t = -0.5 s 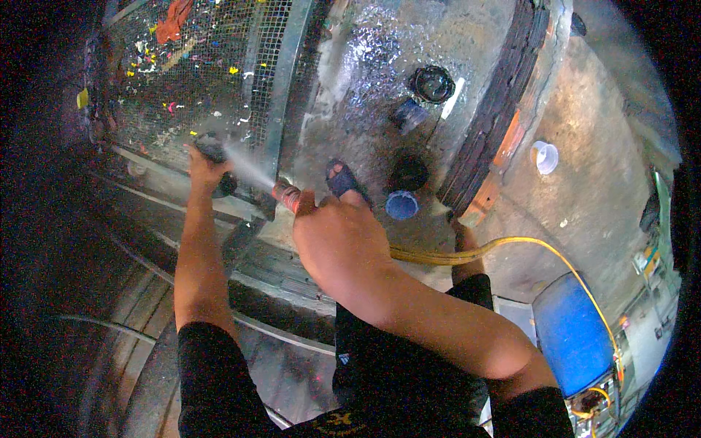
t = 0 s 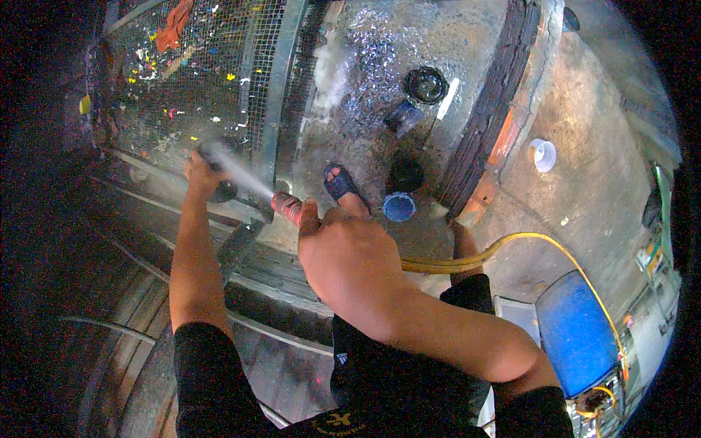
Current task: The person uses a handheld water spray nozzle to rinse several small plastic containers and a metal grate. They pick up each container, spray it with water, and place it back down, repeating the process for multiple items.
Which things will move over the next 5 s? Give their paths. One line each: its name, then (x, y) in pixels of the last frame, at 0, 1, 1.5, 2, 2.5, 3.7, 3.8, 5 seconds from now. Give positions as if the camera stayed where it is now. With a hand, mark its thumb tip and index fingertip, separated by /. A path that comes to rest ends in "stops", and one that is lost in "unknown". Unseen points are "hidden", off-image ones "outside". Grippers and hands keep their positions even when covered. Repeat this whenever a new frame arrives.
black plastic container: (216, 170) (212, 169) (191, 176) (214, 164) (210, 165) (209, 173) stops
red spray nozzle with yellow hose: (289, 208) (331, 207) (371, 199) (390, 210) (346, 195) (322, 199) (322, 198) (400, 227)
left hand: (226, 173)/(196, 148) (225, 173)/(212, 148) (188, 195)/(179, 157) (215, 185)/(204, 144) (219, 186)/(204, 146) (220, 189)/(203, 159) (220, 188)/(202, 159) (223, 182)/(192, 156)
right hand: (318, 243)/(324, 228) (363, 239)/(366, 219) (420, 244)/(412, 198) (437, 243)/(422, 200) (383, 218)/(378, 195) (359, 222)/(354, 197) (364, 232)/(354, 197) (451, 263)/(435, 222)

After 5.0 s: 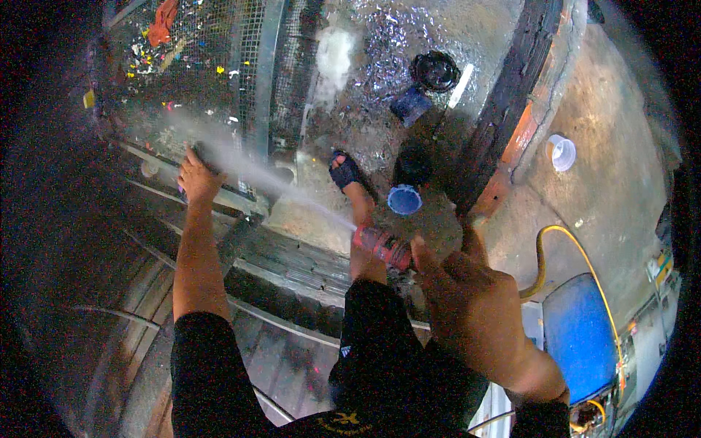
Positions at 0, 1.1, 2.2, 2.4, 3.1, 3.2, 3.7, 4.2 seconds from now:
black plastic container: (205, 164) (210, 175) (220, 180) (220, 179) (214, 177) (217, 175) (206, 171) (208, 165)
red spray nozzle with yellow hose: (382, 246) (294, 256) (251, 247) (235, 243) (248, 245) (257, 241) (264, 215) (274, 200)
left hand: (221, 174)/(188, 150) (211, 179)/(189, 164) (223, 178)/(191, 164) (223, 179)/(196, 165) (224, 185)/(190, 164) (229, 182)/(198, 161) (218, 180)/(197, 154) (219, 183)/(197, 155)
right hand: (437, 289)/(421, 245) (337, 299)/(334, 256) (282, 286)/(285, 252) (258, 281)/(263, 256) (281, 271)/(287, 243) (290, 276)/(293, 234) (291, 236)/(301, 231) (306, 228)/(304, 201)

